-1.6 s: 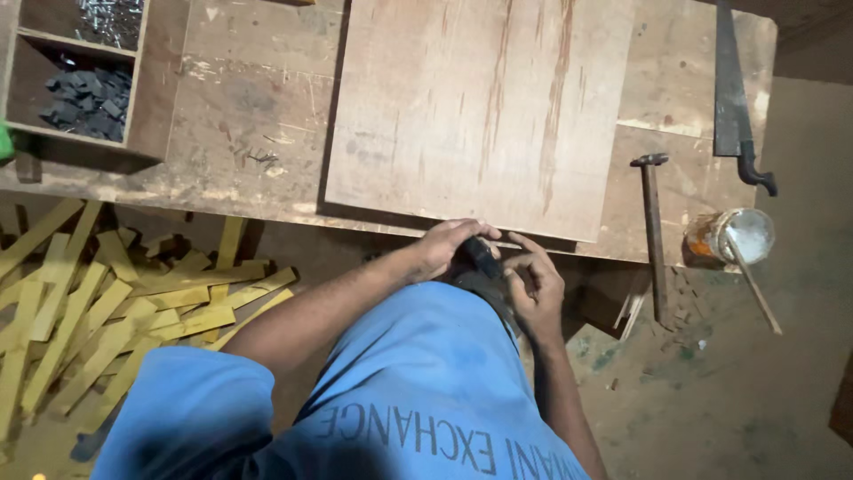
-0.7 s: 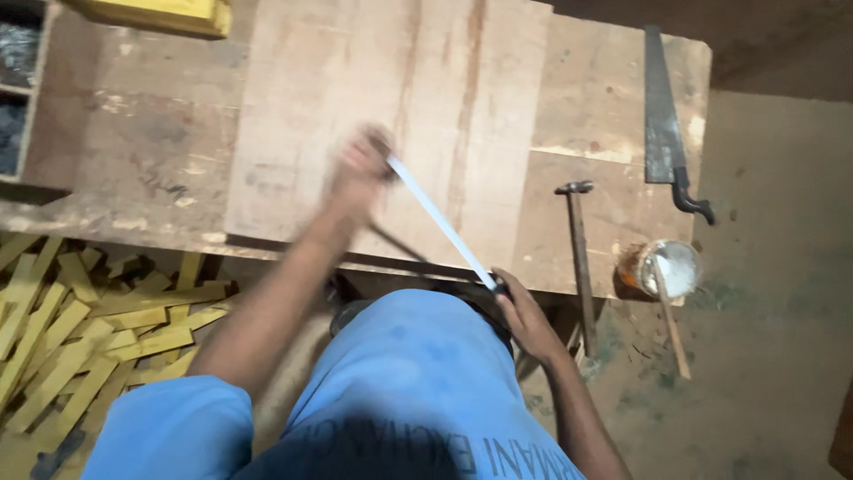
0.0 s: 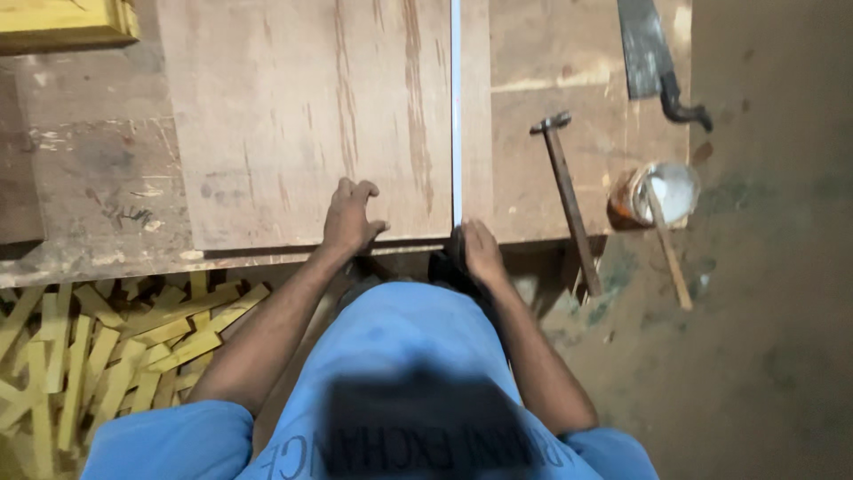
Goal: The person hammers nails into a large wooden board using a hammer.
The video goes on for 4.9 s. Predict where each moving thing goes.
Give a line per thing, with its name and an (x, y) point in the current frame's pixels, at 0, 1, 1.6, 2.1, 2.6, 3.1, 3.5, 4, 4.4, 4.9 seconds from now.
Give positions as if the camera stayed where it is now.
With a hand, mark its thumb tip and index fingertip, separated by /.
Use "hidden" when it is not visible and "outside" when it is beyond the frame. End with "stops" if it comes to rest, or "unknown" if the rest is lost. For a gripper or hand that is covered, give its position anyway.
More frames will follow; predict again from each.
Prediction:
large plywood board: (327, 93) (327, 93) (327, 93) (327, 93) (304, 114) (314, 79) (371, 79) (359, 14) (316, 49) (334, 68)
black tape measure: (457, 243) (477, 273) (475, 274) (540, 236) hidden hidden hidden hidden hidden (511, 177)
left hand: (386, 227)/(372, 194) (392, 233)/(380, 198) (393, 234)/(380, 200) (285, 218)/(281, 208) (191, 221)/(169, 214) (161, 132)/(150, 144) (154, 86)/(143, 80) (258, 134)/(275, 129) (198, 143)/(230, 122) (216, 124)/(227, 129)
right hand: (468, 222)/(459, 234) (494, 253)/(478, 255) (492, 255)/(473, 257) (545, 232)/(547, 214) (512, 194)/(534, 181) (493, 85)/(488, 99) (517, 127)/(522, 113) (449, 128)/(449, 125) (526, 149)/(509, 135) (528, 115)/(529, 128)

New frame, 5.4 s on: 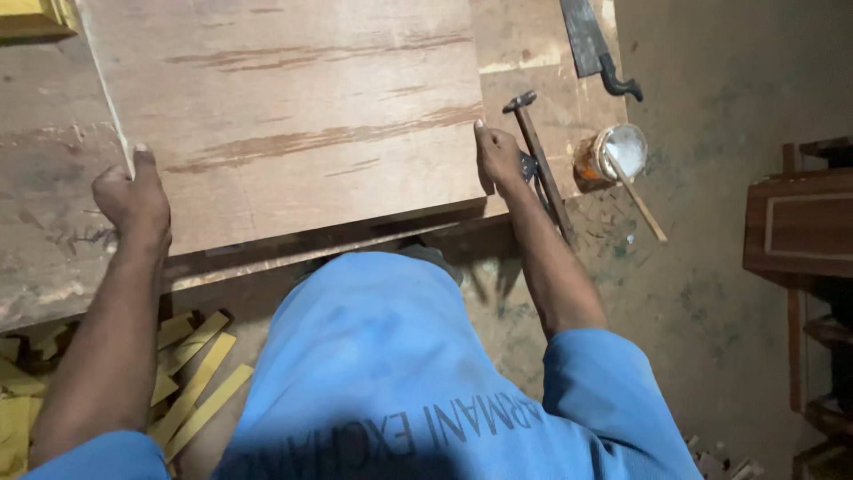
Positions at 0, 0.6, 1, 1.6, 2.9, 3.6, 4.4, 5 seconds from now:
large plywood board: (300, 93) (294, 91) (290, 90) (300, 74) (346, 115) stops
wooden-handled hammer: (538, 157) (538, 157) (538, 157) (538, 157) (567, 133) (614, 188) (570, 216) (568, 223)
left hand: (143, 147)/(146, 185) (156, 146)/(160, 184) (156, 146)/(161, 185) (197, 250)/(169, 197) (331, 213)/(327, 194) (449, 192)/(453, 180) (453, 186)/(462, 175) (453, 184)/(463, 176)
right hand: (476, 123)/(480, 152) (461, 141)/(468, 155) (461, 142)/(469, 156) (482, 174)/(473, 147) (531, 184)/(546, 166) (528, 244)/(534, 243) (510, 270)/(499, 253) (501, 275)/(497, 254)

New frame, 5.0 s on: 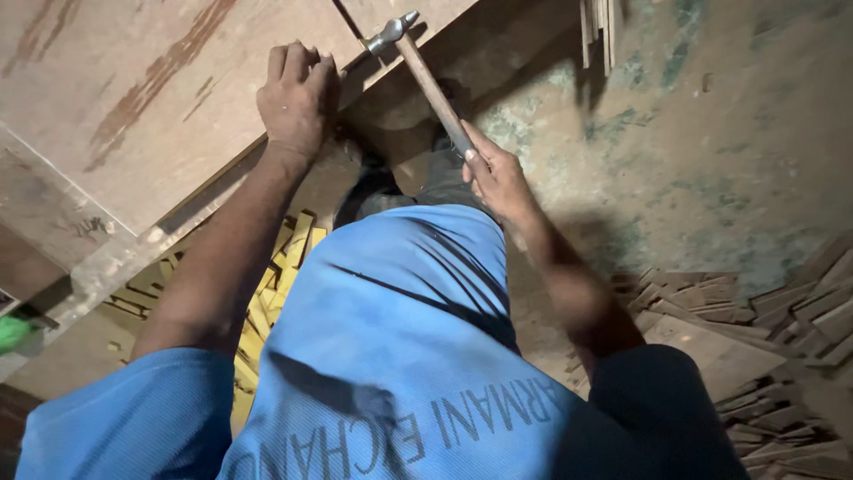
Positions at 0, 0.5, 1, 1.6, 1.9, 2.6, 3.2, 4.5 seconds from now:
wooden-handled hammer: (437, 104) (438, 102) (441, 98) (436, 104) (437, 103) (422, 89) (380, 104) (401, 80)
left hand: (329, 76)/(330, 60) (347, 69)/(351, 52) (368, 57)/(375, 28) (340, 67)/(348, 54) (347, 59)/(347, 56) (343, 56)/(340, 60) (358, 40)/(348, 20) (88, 179)/(70, 184)
right hand: (466, 156)/(461, 123) (462, 154)/(458, 120) (465, 150)/(462, 118) (462, 155)/(457, 123) (461, 152)/(458, 118) (456, 140)/(456, 104) (457, 152)/(438, 115) (460, 148)/(467, 114)

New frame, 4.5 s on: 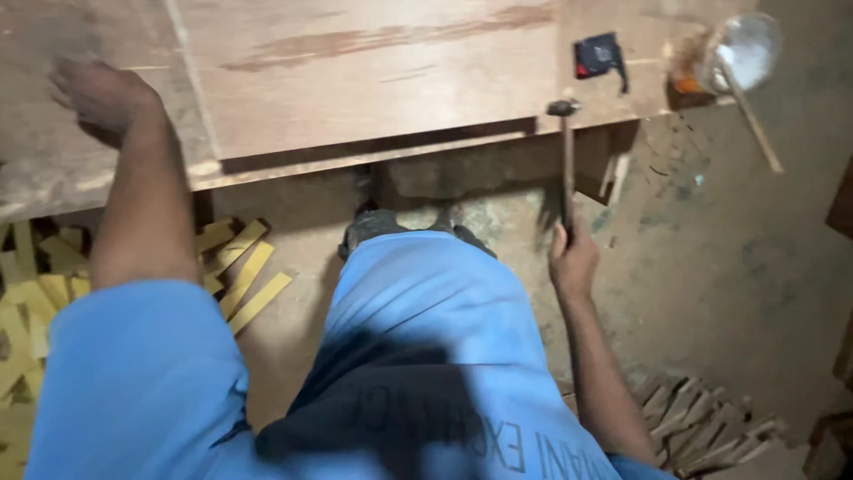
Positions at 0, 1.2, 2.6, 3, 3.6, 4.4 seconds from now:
wooden-handled hammer: (568, 171) (595, 189) (591, 177) (574, 177) (585, 187) (526, 187)
right hand: (560, 228)/(571, 210) (592, 251)/(589, 262) (585, 247)/(584, 247) (582, 246)/(581, 249) (573, 257)/(562, 266) (539, 255)/(528, 264)

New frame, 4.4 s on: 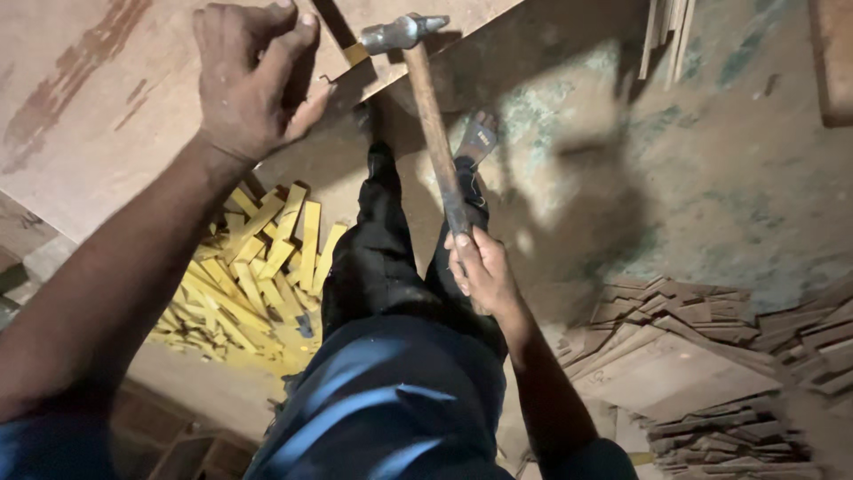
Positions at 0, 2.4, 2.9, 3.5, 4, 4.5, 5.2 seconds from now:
wooden-handled hammer: (435, 133) (451, 121) (479, 172) (427, 122) (513, 228) (413, 140) (384, 135)
right hand: (460, 237)/(449, 249) (499, 204)/(513, 195) (457, 285)/(464, 270) (458, 238)/(468, 235) (446, 276)/(457, 261) (441, 236)/(462, 227) (411, 222)/(436, 234)

